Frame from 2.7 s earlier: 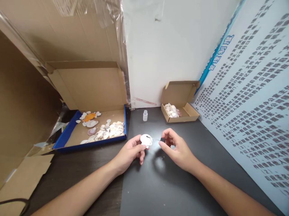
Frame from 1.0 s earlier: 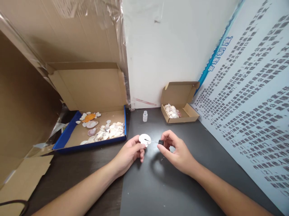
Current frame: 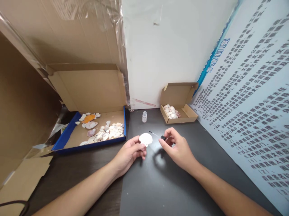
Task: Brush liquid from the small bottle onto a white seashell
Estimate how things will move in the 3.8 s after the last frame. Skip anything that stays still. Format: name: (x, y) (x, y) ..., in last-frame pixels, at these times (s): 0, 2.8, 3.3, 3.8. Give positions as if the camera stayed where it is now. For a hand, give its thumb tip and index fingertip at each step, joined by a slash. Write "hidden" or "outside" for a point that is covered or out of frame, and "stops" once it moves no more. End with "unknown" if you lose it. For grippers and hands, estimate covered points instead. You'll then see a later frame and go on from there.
white seashell: (145, 139) (151, 146) stops
black bottle cap with brush: (161, 138) (142, 138) (145, 137) (146, 137)
left hand: (147, 146)/(148, 143) (151, 154)/(153, 149) (153, 153)/(154, 148) (153, 152)/(155, 146)

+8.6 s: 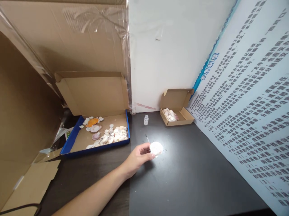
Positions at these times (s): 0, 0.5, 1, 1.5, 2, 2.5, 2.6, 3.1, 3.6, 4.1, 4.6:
white seashell: (156, 148) (157, 147) (159, 143) (163, 141) (156, 140) (154, 142) (154, 142) (155, 143) (153, 141) (153, 140) (150, 138)
black bottle cap with brush: (148, 139) (148, 138) (151, 137) (155, 134) (169, 131) (168, 134) (166, 137) (167, 135) (165, 138) (165, 140) (165, 138)
left hand: (158, 156)/(157, 153) (159, 155)/(158, 152) (161, 152)/(161, 149) (163, 147)/(164, 143) (158, 146)/(158, 145) (155, 147)/(154, 147) (155, 147)/(154, 147) (157, 147)/(155, 148) (156, 145)/(153, 146) (156, 145)/(153, 145) (155, 143)/(152, 141)

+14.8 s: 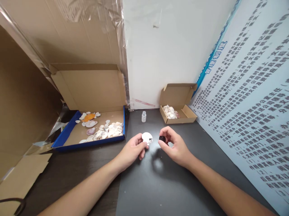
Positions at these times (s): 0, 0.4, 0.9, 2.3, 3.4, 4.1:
black bottle cap with brush: (161, 139) (163, 138) (162, 139) (157, 134) (157, 133) (160, 137)
left hand: (148, 143)/(147, 143) (147, 142)/(147, 143) (148, 143)/(147, 142) (146, 141)/(146, 142) (147, 138)/(146, 139) (147, 138)/(144, 138)

